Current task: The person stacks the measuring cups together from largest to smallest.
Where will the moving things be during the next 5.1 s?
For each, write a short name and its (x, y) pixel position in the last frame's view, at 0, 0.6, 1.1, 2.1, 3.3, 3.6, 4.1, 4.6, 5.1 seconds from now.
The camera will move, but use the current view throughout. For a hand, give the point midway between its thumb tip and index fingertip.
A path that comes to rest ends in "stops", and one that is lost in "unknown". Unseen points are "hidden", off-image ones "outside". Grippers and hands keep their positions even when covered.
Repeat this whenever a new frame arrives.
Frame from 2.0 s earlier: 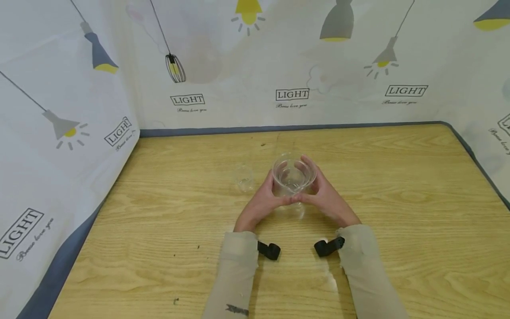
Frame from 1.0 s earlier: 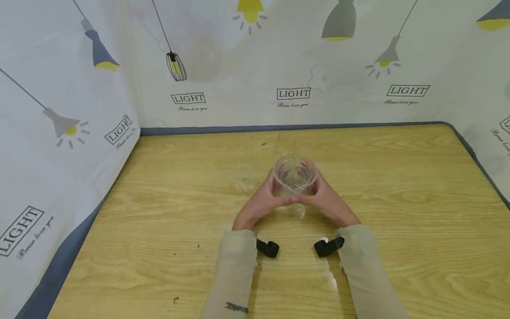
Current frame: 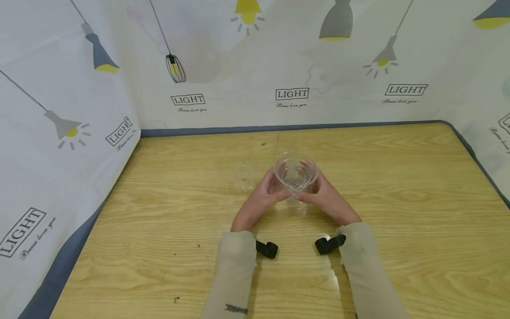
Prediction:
left hand: (286, 175) (283, 172) (275, 169) (237, 173) (233, 160) (235, 161) (240, 163) (248, 166) (251, 166)

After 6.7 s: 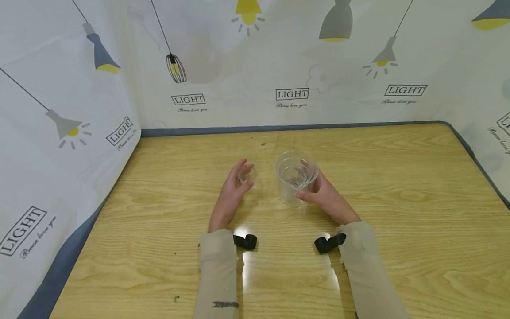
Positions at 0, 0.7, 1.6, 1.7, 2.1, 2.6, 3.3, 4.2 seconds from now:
left hand: (250, 169) (251, 169) (254, 171) (254, 171) (254, 171) (254, 171) (258, 171) (261, 172)

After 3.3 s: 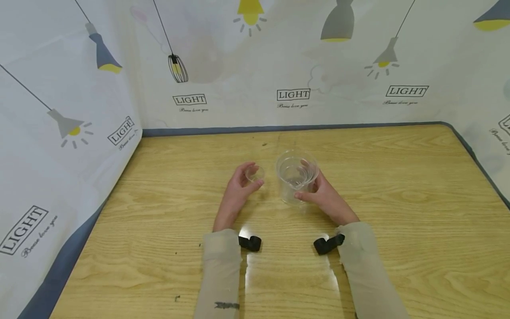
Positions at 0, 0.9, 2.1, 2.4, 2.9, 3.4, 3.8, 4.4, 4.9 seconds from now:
small clear measuring cup: (255, 176) (258, 177) (262, 178) (263, 178) (265, 177) stops
left hand: (259, 171) (262, 172) (267, 173) (267, 173) (269, 173) (270, 172) (270, 171) stops

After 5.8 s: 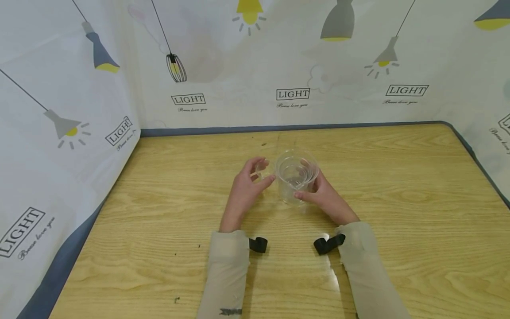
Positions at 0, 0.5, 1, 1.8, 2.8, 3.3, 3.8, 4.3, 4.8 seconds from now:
small clear measuring cup: (265, 172) (263, 169) (263, 167) (263, 164) (262, 160) (260, 158) (271, 157) (279, 159) (285, 162)
left hand: (270, 166) (268, 163) (266, 160) (268, 157) (266, 154) (265, 150) (277, 150) (283, 152) (289, 155)

